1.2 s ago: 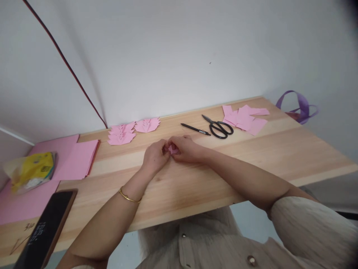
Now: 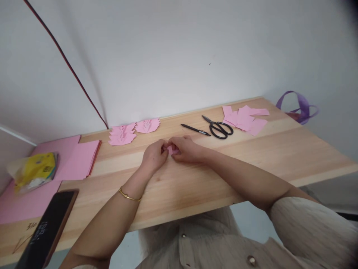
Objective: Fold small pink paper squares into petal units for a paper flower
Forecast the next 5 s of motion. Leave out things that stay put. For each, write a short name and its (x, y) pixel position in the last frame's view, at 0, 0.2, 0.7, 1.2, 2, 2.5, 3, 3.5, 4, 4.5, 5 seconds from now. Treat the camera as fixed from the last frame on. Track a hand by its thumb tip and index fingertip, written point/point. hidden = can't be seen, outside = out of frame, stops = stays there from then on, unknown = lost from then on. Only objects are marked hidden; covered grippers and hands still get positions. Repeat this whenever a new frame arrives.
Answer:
left hand: (165, 151)/(167, 149) (168, 153)/(167, 150) (168, 152)/(167, 150) (166, 152)/(171, 151) (174, 158)/(174, 159) (175, 158)/(172, 161) (174, 161)/(173, 161) stops
right hand: (175, 153)/(170, 149) (174, 153)/(170, 149) (175, 153)/(171, 150) (176, 150)/(170, 145) (175, 149)/(170, 147) (172, 144)/(173, 144) (175, 141)/(174, 142) (174, 145)/(174, 143) stops

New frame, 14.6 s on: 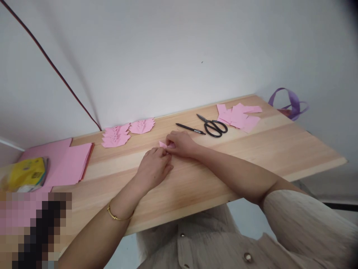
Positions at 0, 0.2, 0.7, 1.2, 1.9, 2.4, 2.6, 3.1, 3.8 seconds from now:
right hand: (164, 147)/(169, 146) (165, 146)/(170, 145) (164, 146)/(170, 145) (164, 147)/(170, 145) (168, 148)/(170, 146) (171, 150)/(169, 147) (171, 147)/(170, 146) (171, 146)/(171, 146) (174, 138)/(172, 138)

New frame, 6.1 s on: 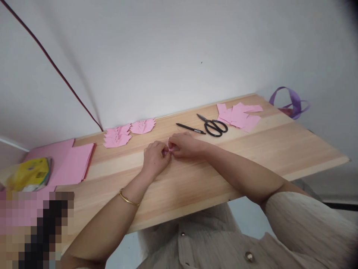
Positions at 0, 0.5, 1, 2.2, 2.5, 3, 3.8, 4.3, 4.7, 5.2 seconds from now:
left hand: (168, 153)/(167, 152) (164, 153)/(167, 151) (168, 154)/(168, 151) (169, 154)/(167, 151) (169, 154)/(168, 150) (164, 153)/(167, 151) (163, 153)/(166, 148) (162, 151)/(166, 149) (162, 151)/(166, 148) (156, 146)/(157, 142)

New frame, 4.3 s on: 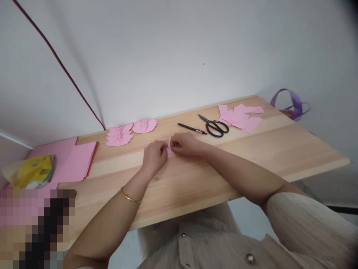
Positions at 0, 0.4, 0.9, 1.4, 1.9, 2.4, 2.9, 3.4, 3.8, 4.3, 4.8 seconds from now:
small folded pink paper piece: (169, 148) (169, 147) (165, 146) (162, 136) (161, 141) (161, 140) (163, 142) (168, 142) (165, 142) (159, 140) (158, 139)
left hand: (164, 150)/(167, 148) (163, 150)/(167, 148) (158, 145)/(159, 142) (162, 142)/(154, 134) (164, 145)/(160, 140) (166, 146)/(165, 144) (168, 148)/(167, 146) (167, 149)/(170, 145) (167, 148)/(168, 146) (167, 145)/(165, 144) (164, 141)/(162, 142)
right hand: (175, 148)/(173, 149) (171, 151)/(172, 147) (170, 150)/(172, 146) (170, 136)/(168, 139) (170, 141)/(171, 141) (169, 146)/(170, 147) (169, 148)/(168, 147) (170, 149)/(165, 145) (168, 148)/(163, 145) (166, 144)/(167, 144) (164, 142)/(168, 144)

